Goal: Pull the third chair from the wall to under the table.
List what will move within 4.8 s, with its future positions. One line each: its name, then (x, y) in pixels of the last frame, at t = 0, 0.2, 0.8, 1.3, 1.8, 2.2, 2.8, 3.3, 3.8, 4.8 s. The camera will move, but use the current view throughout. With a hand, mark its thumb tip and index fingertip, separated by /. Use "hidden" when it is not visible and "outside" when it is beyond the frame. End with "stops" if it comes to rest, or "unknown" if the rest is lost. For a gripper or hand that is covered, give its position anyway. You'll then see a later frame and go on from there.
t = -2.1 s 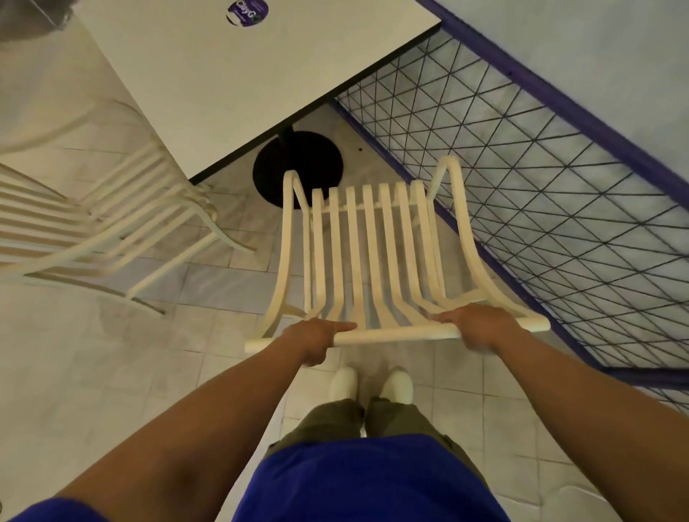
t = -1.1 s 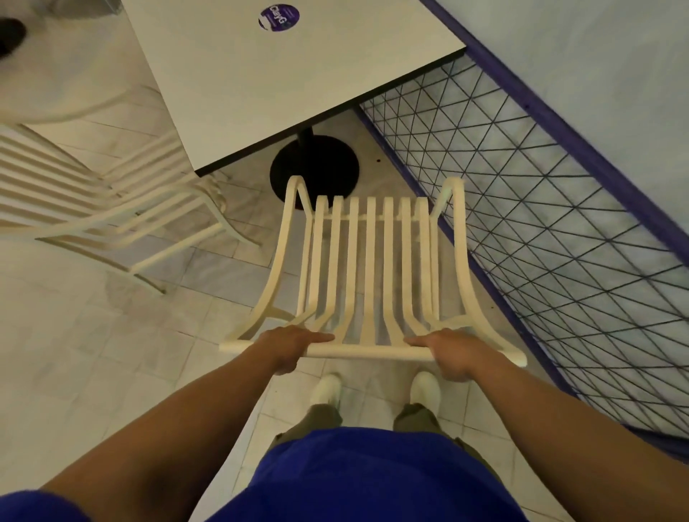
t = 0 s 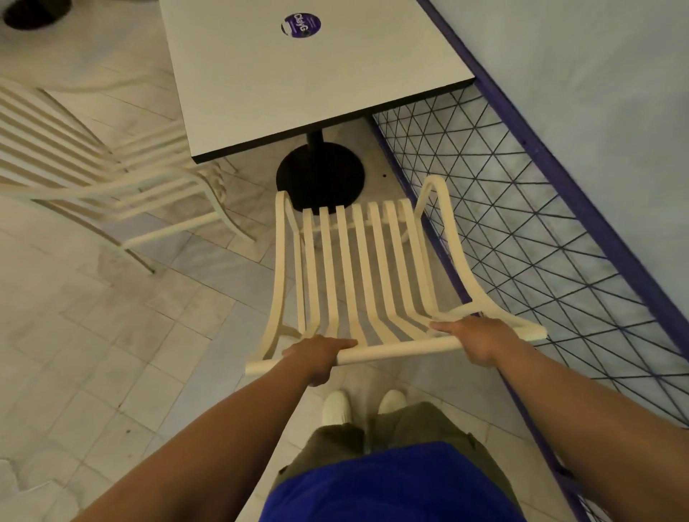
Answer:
cream slatted armchair: (368, 288) (369, 288) (397, 279) (408, 278) (407, 280) (412, 276) (415, 275) (425, 270) (428, 265) (422, 227)
left hand: (324, 369)/(355, 338) (323, 371)/(354, 339) (346, 374)/(373, 336) (376, 375)/(395, 335) (379, 375)/(396, 335) (371, 381)/(387, 336) (373, 379)/(386, 340) (393, 368)/(404, 331) (399, 365)/(416, 324) (394, 311)/(415, 276)
right hand: (471, 343)/(428, 317) (466, 348)/(427, 325) (488, 334)/(442, 318) (514, 320)/(464, 309) (516, 323)/(470, 306) (513, 326)/(474, 306) (523, 319)/(479, 303) (542, 311)/(496, 295) (543, 308)/(497, 292) (527, 256)/(487, 248)

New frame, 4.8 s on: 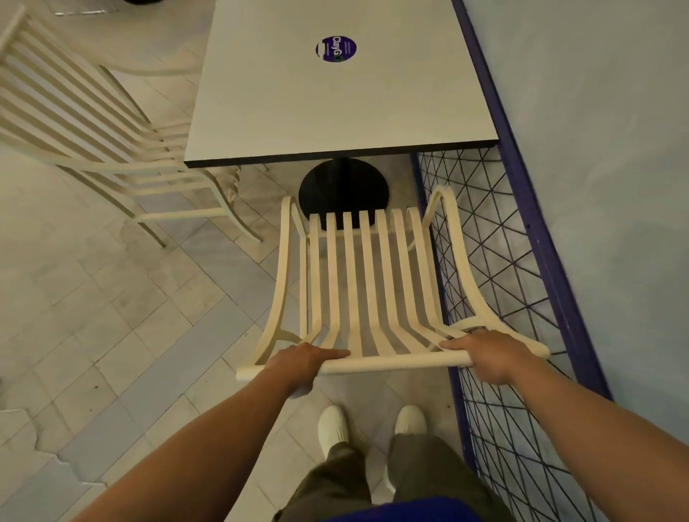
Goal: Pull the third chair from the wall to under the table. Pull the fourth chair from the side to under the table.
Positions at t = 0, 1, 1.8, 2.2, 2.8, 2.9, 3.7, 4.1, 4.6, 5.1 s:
cream slatted armchair: (371, 294) (371, 268) (375, 267) (377, 267) (376, 262) (376, 262) (374, 258) (269, 236) stops
left hand: (310, 377)/(347, 345) (311, 332)/(343, 303) (318, 334)/(352, 305) (324, 333)/(355, 305) (322, 323)/(354, 296) (322, 322)/(355, 296) (343, 320)/(335, 286) (296, 315)/(277, 289) (161, 347)/(151, 326) (8, 325)/(11, 314)
right hand: (476, 361)/(438, 337) (470, 320)/(430, 299) (479, 322)/(438, 300) (482, 318)/(441, 297) (479, 311)/(440, 291) (478, 310)/(439, 291) (415, 311)/(412, 283) (327, 299)/(332, 284) (179, 320)/(197, 299) (40, 298)/(65, 274)

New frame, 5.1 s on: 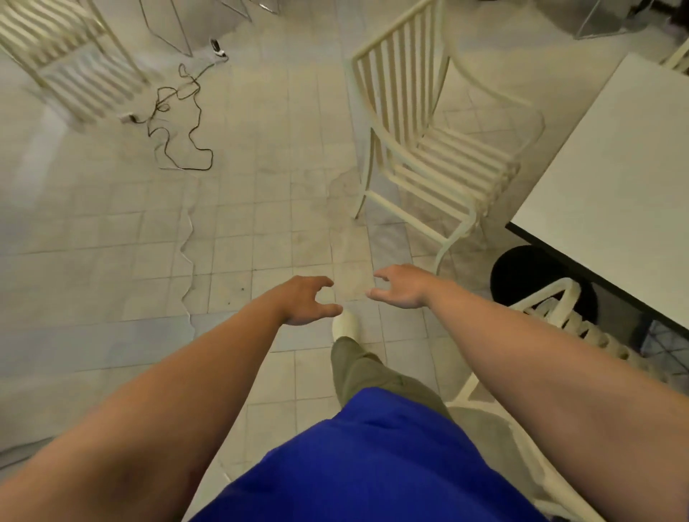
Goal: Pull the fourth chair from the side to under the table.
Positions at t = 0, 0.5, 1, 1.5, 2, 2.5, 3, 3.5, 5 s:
cream slatted armchair: (425, 151) (425, 151) (425, 151) (425, 151) (425, 151) (425, 151) (425, 151) (430, 144) (460, 155)
left hand: (343, 307)/(330, 281) (295, 173)/(288, 166) (260, 82)/(262, 82) (279, 12)/(285, 14) outside outside/(378, 1) outside (418, 19)/(417, 39) (462, 25)/(460, 46)
right hand: (365, 291)/(376, 269) (317, 172)/(330, 166) (277, 91)/(298, 98) (290, 17)/(311, 31) outside/(352, 20) outside/(368, 28) outside/(394, 10) (370, 57)/(389, 63) (411, 66)/(426, 76)

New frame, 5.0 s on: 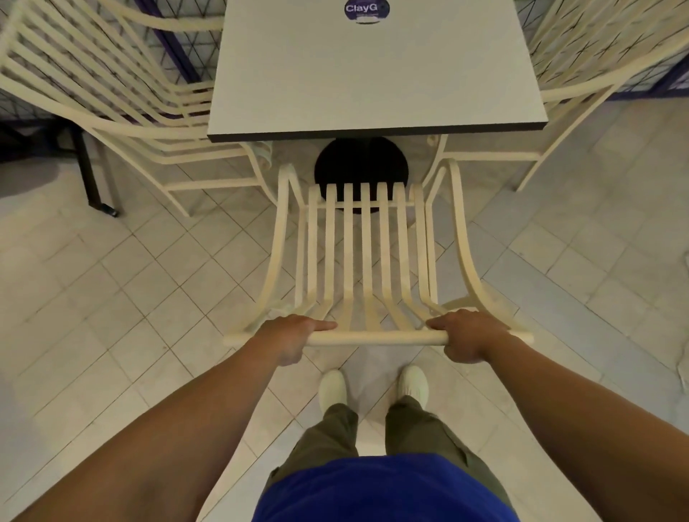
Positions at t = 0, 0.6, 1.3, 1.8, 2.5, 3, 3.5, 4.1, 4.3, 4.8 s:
cream slatted armchair: (368, 269) (368, 244) (366, 238) (363, 230) (364, 232) (367, 236) (367, 233) (367, 232) (349, 213) (349, 213)
left hand: (294, 343)/(335, 317) (296, 297)/(337, 280) (295, 287)/(339, 272) (290, 276)/(333, 261) (292, 280)/(333, 264) (299, 286)/(341, 270) (300, 281)/(339, 263) (326, 297)/(333, 262) (337, 301)/(334, 262) (307, 348)/(283, 309)
right hand: (447, 347)/(423, 325) (448, 304)/(422, 289) (446, 294)/(422, 278) (438, 284)/(416, 271) (442, 286)/(419, 276) (450, 291)/(426, 282) (450, 284)/(425, 270) (426, 292)/(425, 278) (417, 292)/(420, 274) (335, 316)/(332, 283)

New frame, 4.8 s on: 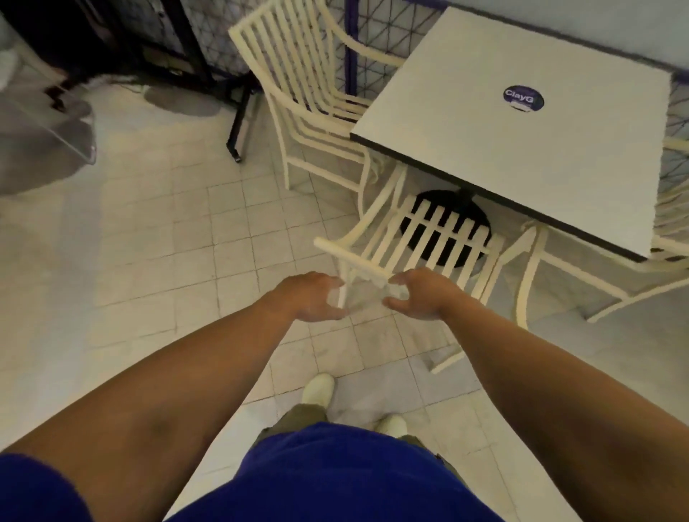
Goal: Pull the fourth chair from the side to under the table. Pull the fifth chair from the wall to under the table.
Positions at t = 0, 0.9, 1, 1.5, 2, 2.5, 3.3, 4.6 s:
cream slatted armchair: (318, 102) (318, 102) (318, 102) (318, 102) (318, 102) (318, 102) (327, 84) (328, 101)
left hand: (349, 312)/(344, 277) (164, 300)/(161, 283) (154, 286)/(152, 270) (136, 195)/(136, 190) (119, 113)/(127, 113) (127, 50)/(146, 53) outside/(283, 6) outside/(298, 20)
right hand: (383, 301)/(391, 278) (199, 288)/(218, 266) (190, 273)/(209, 252) (165, 185)/(187, 178) (145, 116)/(172, 118) (152, 60)/(180, 68) (253, 5)/(273, 26) (260, 11)/(283, 35)

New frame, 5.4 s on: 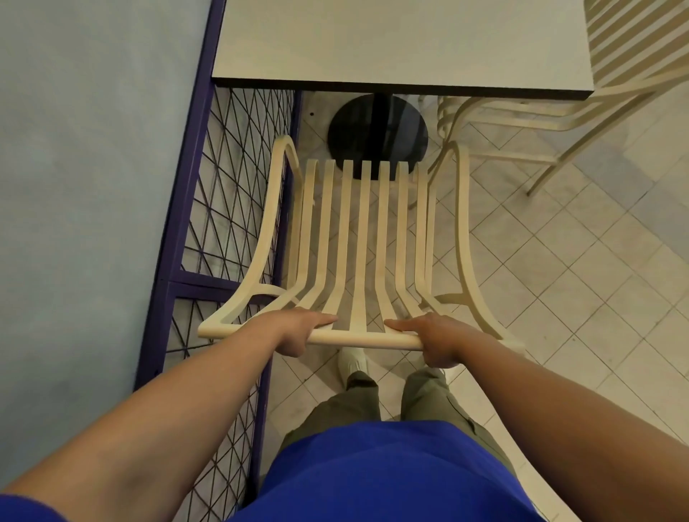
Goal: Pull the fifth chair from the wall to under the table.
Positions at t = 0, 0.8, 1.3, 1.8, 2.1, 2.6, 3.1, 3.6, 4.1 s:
cream slatted armchair: (361, 258) (355, 239) (355, 231) (353, 216) stops
left hand: (295, 346)/(338, 315) (273, 312)/(320, 288) (271, 297)/(322, 276) (270, 279)/(318, 258) (266, 284)/(312, 259) (270, 279)/(316, 261) (264, 269)/(313, 252) (263, 272)/(312, 254) (305, 292)/(311, 255)
right hand: (425, 354)/(386, 315) (406, 326)/(378, 291) (413, 310)/(377, 281) (409, 286)/(374, 260) (412, 290)/(378, 261) (419, 293)/(381, 265) (415, 280)/(378, 253) (414, 285)/(378, 257) (380, 289)/(381, 262)

